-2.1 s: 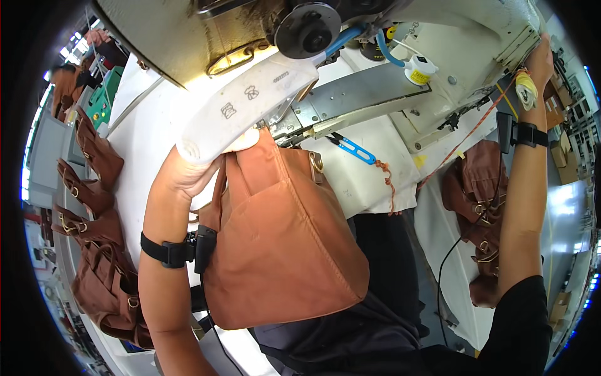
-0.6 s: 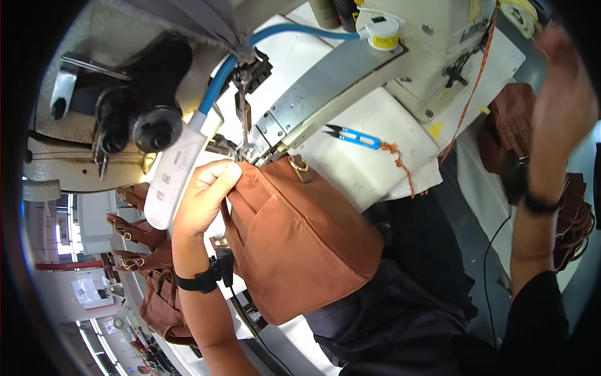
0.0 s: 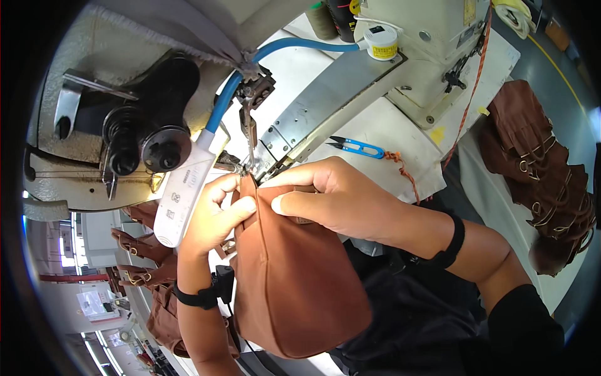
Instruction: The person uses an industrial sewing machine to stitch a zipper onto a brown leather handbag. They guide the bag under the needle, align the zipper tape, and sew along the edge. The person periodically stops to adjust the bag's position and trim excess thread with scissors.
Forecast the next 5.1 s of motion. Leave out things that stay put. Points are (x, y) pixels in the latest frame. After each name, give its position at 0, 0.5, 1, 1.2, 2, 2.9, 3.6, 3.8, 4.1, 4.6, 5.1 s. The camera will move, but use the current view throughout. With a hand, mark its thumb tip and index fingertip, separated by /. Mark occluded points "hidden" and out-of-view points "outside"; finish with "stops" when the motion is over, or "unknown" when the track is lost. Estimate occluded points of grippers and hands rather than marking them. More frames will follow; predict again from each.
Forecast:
brown leather handbag: (296, 268) (296, 262) (299, 259) (302, 254) (300, 253) (299, 253) (295, 253) (297, 252) (274, 253) (226, 225) (222, 214)
left hand: (252, 202)/(254, 192) (261, 194)/(257, 186) (264, 189)/(262, 182) (267, 194)/(261, 162) (269, 188)/(255, 133) (264, 187)/(253, 159) (259, 188)/(253, 156) (258, 186)/(251, 158) (251, 189)/(241, 160) (286, 256)/(246, 209) (282, 222)/(251, 187)
right hand: (277, 200)/(261, 204) (285, 195)/(267, 187) (288, 189)/(282, 171) (286, 170)/(283, 153) (278, 163)/(267, 137) (272, 165)/(267, 143) (274, 161)/(275, 155) (275, 159)/(276, 154) (282, 183)/(281, 169) (273, 175)/(286, 202) (275, 178)/(286, 198)

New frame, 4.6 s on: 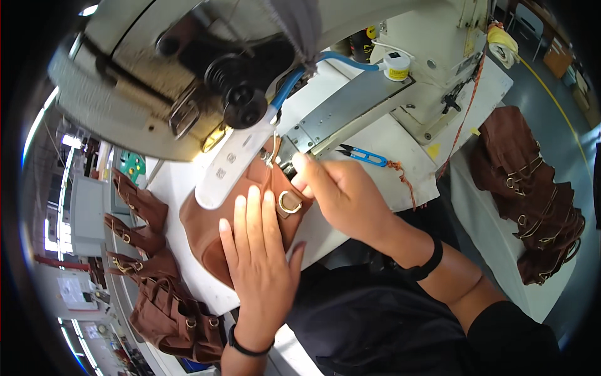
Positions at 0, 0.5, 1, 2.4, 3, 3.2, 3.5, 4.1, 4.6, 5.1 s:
brown leather handbag: (242, 211) (237, 202) (239, 206) (238, 199) (236, 200) (234, 200) (234, 193) (241, 191) (233, 196) (219, 187)
left hand: (292, 250)/(264, 198) (292, 217)/(271, 178) (302, 219)/(274, 181) (278, 191)/(264, 182) (272, 190)/(270, 190) (270, 186)/(269, 189) (262, 175)/(262, 174) (292, 219)/(282, 195) (289, 215)/(278, 187) (283, 206)/(270, 174)
right hand: (295, 168)/(302, 195) (294, 173)/(301, 194) (303, 188)/(300, 207) (301, 213)/(289, 208) (302, 203)/(292, 201) (299, 198)/(290, 197) (287, 186)/(285, 194) (304, 203)/(292, 196) (302, 187)/(289, 189) (295, 165)/(294, 181)

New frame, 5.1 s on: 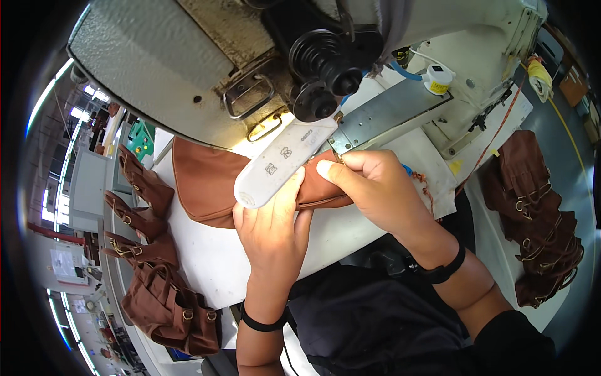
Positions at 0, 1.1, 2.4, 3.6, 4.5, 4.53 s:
brown leather handbag: (239, 179) (234, 166) (251, 177) (308, 150) (311, 139) (312, 137)
left hand: (304, 206)/(298, 171) (294, 193)/(301, 172) (319, 226)/(297, 183) (294, 182)/(293, 172) (306, 198)/(302, 178) (306, 199)/(302, 178)
right hand: (326, 165)/(321, 181) (326, 148)/(326, 142) (321, 157)/(324, 153) (309, 143)/(329, 133) (317, 182)/(310, 188) (317, 183)/(310, 188)

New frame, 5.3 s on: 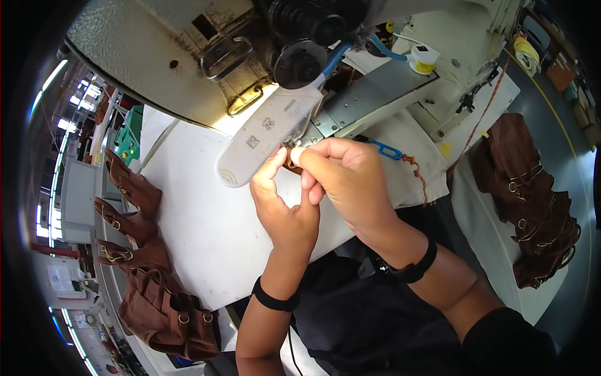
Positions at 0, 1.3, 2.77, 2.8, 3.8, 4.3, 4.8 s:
brown leather handbag: (300, 127) (301, 120) (280, 121) (279, 121) (215, 174) (228, 161) (216, 205)
left hand: (309, 173)/(281, 151) (275, 164)/(283, 154) (268, 181)/(267, 139) (262, 175)/(265, 136) (253, 192)/(280, 158) (239, 195)/(257, 154) (149, 156)/(150, 133)
right hand: (301, 155)/(300, 166) (305, 150)/(307, 179) (330, 146)/(328, 147) (323, 140)/(322, 143) (296, 123)/(303, 148) (315, 138)/(316, 140) (299, 208)/(310, 239)

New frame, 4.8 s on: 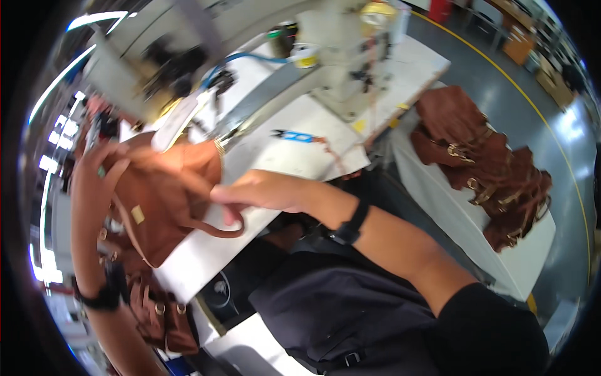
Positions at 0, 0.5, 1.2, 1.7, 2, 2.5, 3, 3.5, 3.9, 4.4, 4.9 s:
brown leather handbag: (161, 197) (178, 218) (220, 232) (219, 221) (223, 219) (218, 217) (219, 222) (210, 219) (222, 220) (222, 224) (215, 221)
left hand: (118, 169)/(118, 155) (136, 179)/(137, 170) (188, 169)/(195, 168) (198, 158)/(204, 158) (202, 159)/(206, 152) (199, 164)/(205, 158) (199, 157)/(204, 147) (195, 133)/(206, 132) (203, 128)/(208, 123) (161, 137)/(167, 128) (268, 249)/(256, 235)
right hand: (216, 192)/(233, 219) (233, 169)/(224, 169) (233, 197)/(238, 206) (216, 169)/(215, 171) (217, 168)/(215, 173) (216, 166)/(220, 178) (225, 178)/(226, 180) (223, 163)/(222, 161) (231, 159)/(229, 162) (285, 211)/(296, 216) (276, 209)/(274, 227)

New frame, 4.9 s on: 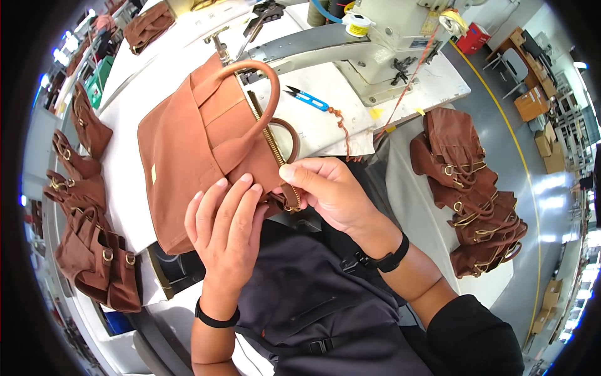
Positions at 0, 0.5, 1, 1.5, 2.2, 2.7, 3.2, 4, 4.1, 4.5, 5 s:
brown leather handbag: (211, 155) (211, 146) (217, 142) (215, 154) (221, 131) (220, 125) (215, 113) (215, 104) (215, 100) (206, 97) (187, 91)
left hand: (259, 206)/(256, 187) (243, 199)/(245, 188) (251, 194)/(260, 163) (194, 177)/(150, 135) (282, 209)/(240, 142) (276, 194)/(234, 127) (265, 167)/(225, 106) (249, 133)/(215, 84) (245, 128)/(213, 82) (236, 111)/(210, 84) (241, 115)/(229, 85)
right hand: (287, 164)/(278, 183) (278, 173)/(276, 193) (262, 182)/(273, 198) (270, 173)/(279, 198) (271, 186)/(279, 216) (265, 171)/(273, 199) unknown

